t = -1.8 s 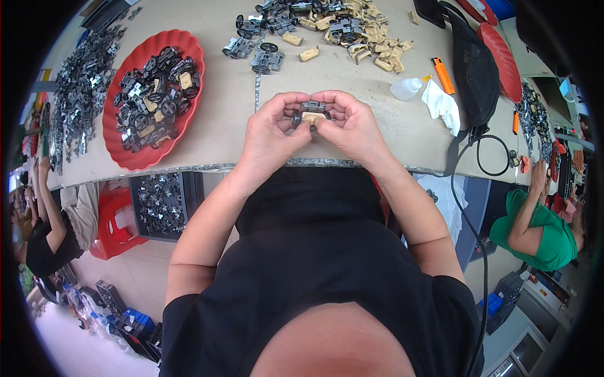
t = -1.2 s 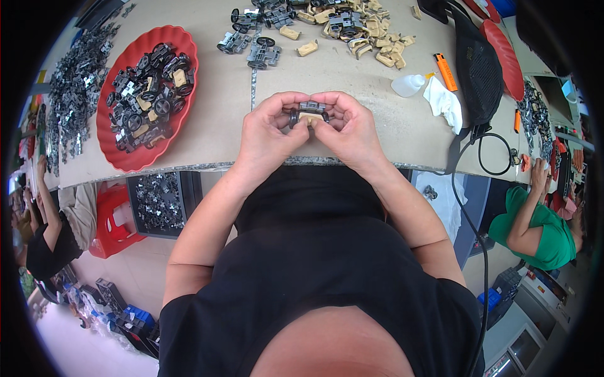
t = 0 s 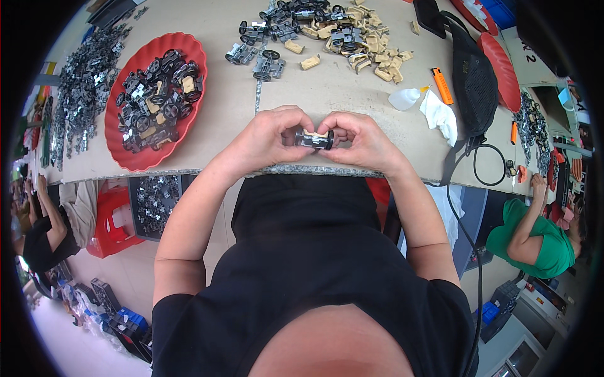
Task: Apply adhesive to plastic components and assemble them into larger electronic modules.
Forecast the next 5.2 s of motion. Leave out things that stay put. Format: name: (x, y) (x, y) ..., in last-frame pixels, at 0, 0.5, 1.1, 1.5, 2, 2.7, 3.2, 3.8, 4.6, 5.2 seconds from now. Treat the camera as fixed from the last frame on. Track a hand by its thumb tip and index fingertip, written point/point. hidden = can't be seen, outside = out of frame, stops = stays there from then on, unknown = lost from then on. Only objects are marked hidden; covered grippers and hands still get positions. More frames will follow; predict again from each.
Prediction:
white glue bottle with yellow nozzle: (405, 98) (405, 98) (405, 98) (405, 98) (405, 98) (405, 98) (408, 99) (364, 92) (379, 101) (366, 110)
tan plastic seat piece: (310, 62) (310, 62) (310, 62) (310, 62) (310, 62) (310, 62) (324, 72) (330, 118) (314, 107) (315, 108)
left hand: (304, 150)/(306, 134) (306, 146)/(309, 131) (309, 151)/(311, 134) (309, 146)/(312, 130) (310, 143)/(314, 124) (231, 81)/(221, 59) (319, 79)/(321, 55) (334, 129)/(329, 102) (312, 113)/(315, 97) (311, 115)/(315, 97)
right hand: (324, 154)/(319, 135) (326, 151)/(323, 134) (330, 154)/(325, 135) (327, 152)/(324, 132) (327, 150)/(323, 128) (417, 111)/(429, 103) (398, 103)/(409, 90) (369, 97)/(359, 78) (379, 103)/(383, 90) (362, 114)/(367, 99)

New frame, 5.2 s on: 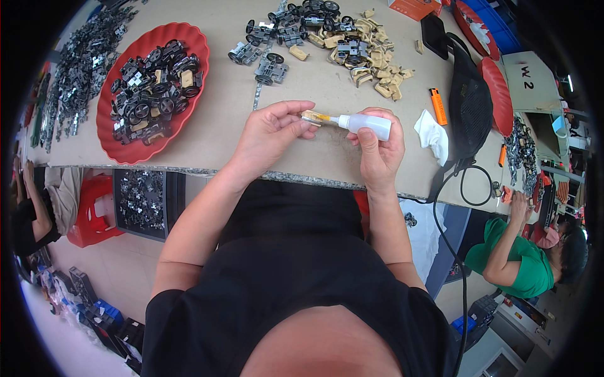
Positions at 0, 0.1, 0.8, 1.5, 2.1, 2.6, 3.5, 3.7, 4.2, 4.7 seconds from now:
white glue bottle with yellow nozzle: (364, 125) (364, 126) (362, 126) (364, 127) (400, 111) (391, 109) stops
tan plastic seat piece: (312, 117) (312, 117) (312, 118) (310, 116) (310, 116) (322, 121) (356, 126) (345, 109) (340, 109) (331, 115)
gray chassis with black wheels: (271, 70) (271, 70) (271, 70) (271, 70) (271, 70) (271, 70) (270, 69) (284, 80) (315, 123) (311, 123)
left hand: (307, 124)/(314, 106) (307, 124)/(314, 106) (308, 123)/(314, 107) (306, 121)/(312, 104) (306, 120)/(309, 105) (315, 124)/(323, 109) (272, 84)/(254, 68) (281, 98)/(272, 82) (306, 123)/(307, 114) (301, 134)/(304, 110)
right hand: (359, 129)/(365, 114) (359, 129)/(365, 114) (356, 130)/(363, 116) (354, 131)/(364, 117) (390, 111)/(403, 100) (387, 115)/(404, 105) (373, 136)/(342, 119) (357, 115)/(336, 103) (352, 114)/(334, 104) (335, 128)/(331, 104)

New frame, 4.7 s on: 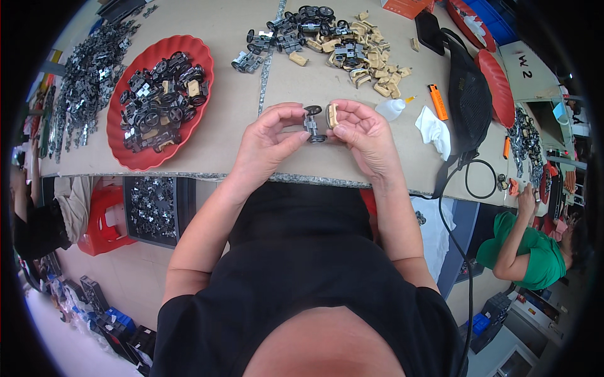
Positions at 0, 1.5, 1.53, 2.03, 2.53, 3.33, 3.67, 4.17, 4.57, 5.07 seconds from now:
tan plastic seat piece: (332, 116) (328, 131) (328, 131) (320, 132) (316, 143) (310, 153) (310, 147) (312, 147) (312, 147) (315, 138)
gray chassis with black wheels: (312, 124) (319, 131) (319, 131) (315, 134) (311, 147) (309, 157) (308, 151) (311, 151) (311, 151) (319, 131)
left hand: (305, 136)/(305, 113) (314, 144)/(315, 120) (315, 144)/(314, 120) (310, 145)/(307, 125) (302, 155)/(305, 136) (303, 162)/(303, 150) (303, 157)/(303, 145) (299, 156)/(306, 145) (301, 158)/(302, 145) (294, 148)/(306, 139)
right hand: (336, 129)/(332, 106) (337, 136)/(329, 114) (337, 136)/(330, 114) (329, 141)/(324, 123) (319, 165)/(313, 139) (318, 168)/(317, 150) (318, 164)/(317, 147) (319, 165)/(319, 146) (321, 161)/(318, 143) (323, 137)/(315, 122)

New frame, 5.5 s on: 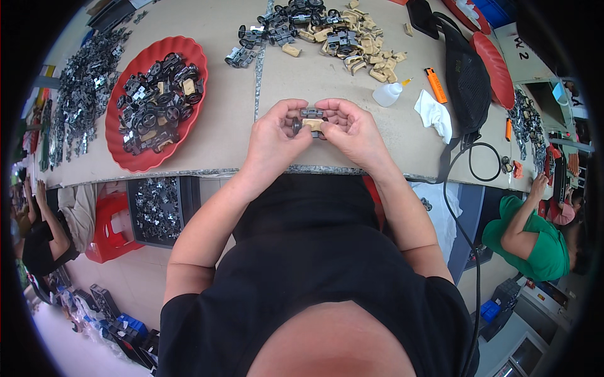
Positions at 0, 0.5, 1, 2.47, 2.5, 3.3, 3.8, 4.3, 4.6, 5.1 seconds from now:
gray chassis with black wheels: (311, 117) (311, 119) (310, 118) (319, 133) (318, 135) (309, 133) hidden hidden hidden hidden
tan plastic seat piece: (291, 50) (291, 50) (291, 50) (291, 50) (291, 50) (291, 50) (291, 50) (295, 53) (291, 64) (318, 99)
left hand: (308, 129)/(305, 105) (309, 131)/(306, 106) (307, 126)/(306, 105) (308, 145)/(304, 117) (308, 147)/(306, 117) (306, 142)/(303, 124) (218, 88)/(211, 67) (303, 59)/(294, 46) (300, 62)/(293, 56) (310, 100)/(317, 89)
right hand: (321, 128)/(316, 108) (317, 131)/(315, 110) (319, 126)/(315, 112) (328, 148)/(322, 126) (328, 148)/(322, 127) (321, 142)/(316, 122) (406, 108)/(406, 105) (407, 99)/(419, 93) (378, 100)/(392, 87) (398, 100)/(393, 84)

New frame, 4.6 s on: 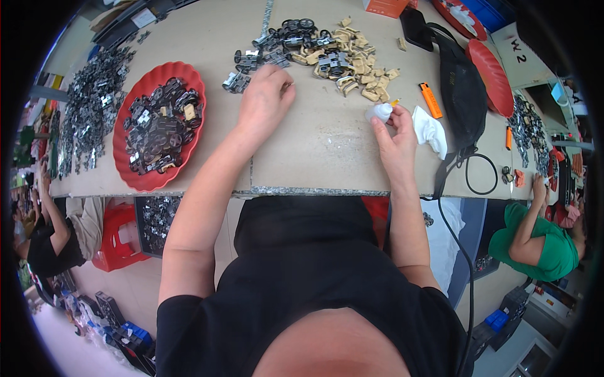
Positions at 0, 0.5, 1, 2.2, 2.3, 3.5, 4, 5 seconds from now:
white glue bottle with yellow nozzle: (380, 112) (383, 117) (368, 123) (354, 135) (354, 136) (397, 113) (394, 116) (393, 118)
tan plastic seat piece: (285, 88) (310, 124) (308, 128) (309, 131) (309, 130) (306, 128) (320, 132) (346, 139)
left hand: (294, 85)/(288, 80) (302, 124)/(311, 112) (306, 137)/(310, 119) (307, 138)/(310, 118) (307, 138)/(311, 119) (302, 136)/(305, 120) (313, 139)/(317, 122) (240, 90)/(226, 69)
right hand: (372, 120)/(386, 106) (389, 120)/(385, 104) (378, 122)/(375, 111) (350, 138)/(357, 125) (349, 140)/(357, 126) (387, 118)/(397, 105) (394, 120)/(408, 109) (369, 144)/(334, 133)

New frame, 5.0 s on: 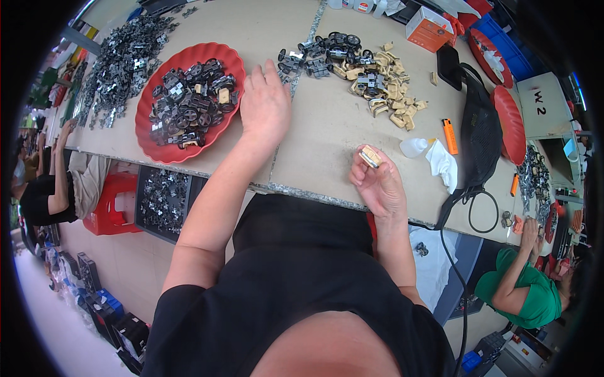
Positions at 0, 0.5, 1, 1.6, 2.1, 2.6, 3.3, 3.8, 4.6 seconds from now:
tan plastic seat piece: (370, 156) (371, 151) (368, 125) (351, 142) (342, 151) (343, 149) (337, 148) (328, 161) (324, 161)
gray chassis with black wheels: (278, 77) (330, 127) (339, 132) (335, 144) (335, 149) (336, 148) (332, 150) (324, 165) (322, 166)
left hand: (277, 87)/(269, 64) (307, 140)/(299, 102) (336, 145)/(338, 112) (328, 153)/(335, 130) (331, 158)/(338, 135) (333, 159)/(339, 135) (330, 158)/(329, 140) (315, 167)/(324, 149) (316, 168)/(318, 158)
right hand: (391, 166)/(358, 149) (389, 154)/(361, 146) (382, 126)/(364, 121) (355, 151)/(354, 131) (352, 158)/(347, 136) (351, 155)/(350, 136) (330, 170)/(336, 147) (330, 183)/(330, 160) (329, 179)/(329, 162)

